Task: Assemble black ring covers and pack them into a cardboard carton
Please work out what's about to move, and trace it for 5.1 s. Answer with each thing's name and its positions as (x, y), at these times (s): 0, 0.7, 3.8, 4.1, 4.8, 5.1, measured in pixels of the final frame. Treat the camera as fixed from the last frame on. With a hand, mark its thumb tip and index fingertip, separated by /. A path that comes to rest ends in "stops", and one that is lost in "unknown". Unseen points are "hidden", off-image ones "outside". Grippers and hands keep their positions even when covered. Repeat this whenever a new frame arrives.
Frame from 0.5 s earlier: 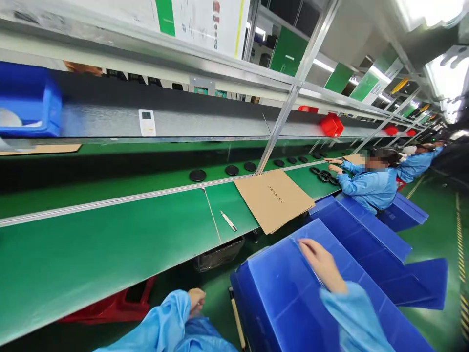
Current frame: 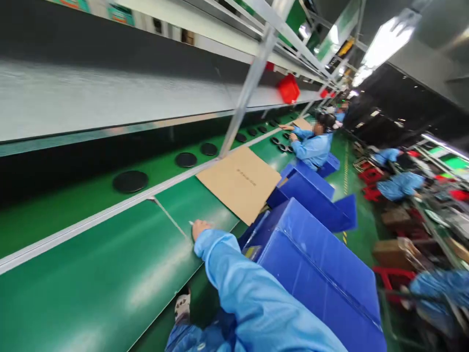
silver utility knife: (193, 225) (296, 227) outside outside (284, 208) (280, 212)
blue corrugated plastic box: (319, 274) (319, 274) hidden (346, 291) (305, 271) (300, 268)
right hand: (201, 229)/(199, 225) (292, 230)/(288, 225) outside/(386, 345) outside (285, 217)/(281, 223) (281, 218)/(280, 226)

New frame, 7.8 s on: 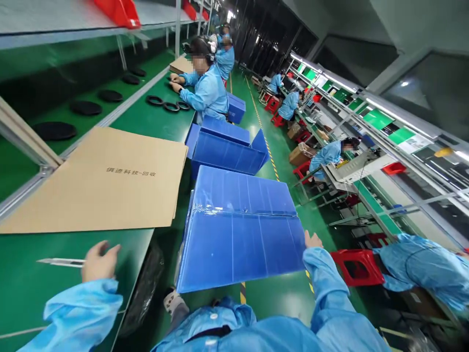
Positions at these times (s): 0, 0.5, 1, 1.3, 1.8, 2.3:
blue corrugated plastic box: (242, 225) (244, 223) (283, 272) (262, 260) (262, 255) (261, 244)
right hand: (303, 225)/(303, 227) (304, 242)/(302, 239) (333, 278)/(323, 282) (305, 288)/(307, 266) (305, 290)/(305, 267) (261, 260)/(254, 246)

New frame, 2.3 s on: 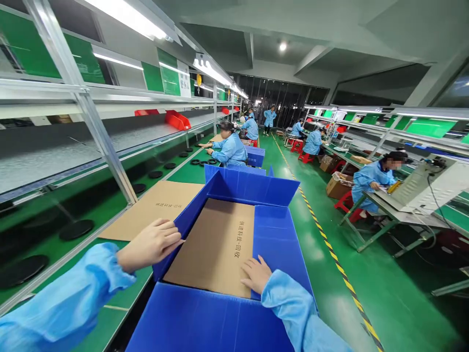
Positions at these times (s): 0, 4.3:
blue corrugated plastic box: (231, 254) (164, 307)
left hand: (186, 245)/(180, 250) outside

